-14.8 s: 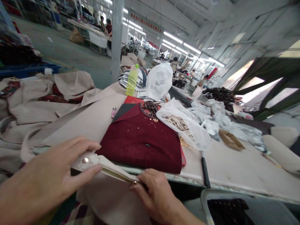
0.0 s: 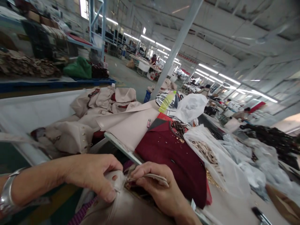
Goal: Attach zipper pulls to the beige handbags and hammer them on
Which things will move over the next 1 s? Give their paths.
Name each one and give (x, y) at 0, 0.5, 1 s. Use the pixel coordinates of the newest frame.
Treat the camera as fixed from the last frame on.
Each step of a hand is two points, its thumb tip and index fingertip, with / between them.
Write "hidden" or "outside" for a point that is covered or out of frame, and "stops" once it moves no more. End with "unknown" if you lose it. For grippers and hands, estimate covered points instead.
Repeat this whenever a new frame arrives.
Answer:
beige handbag: (123, 206) (123, 216) (125, 214)
beige zipper pull strip: (156, 179) (154, 184) (157, 199)
left hand: (113, 201)/(114, 189) (127, 185)/(113, 189) (120, 188)/(116, 188)
right hand: (136, 180)/(134, 181) (135, 184)/(132, 192) (137, 199)/(128, 203)

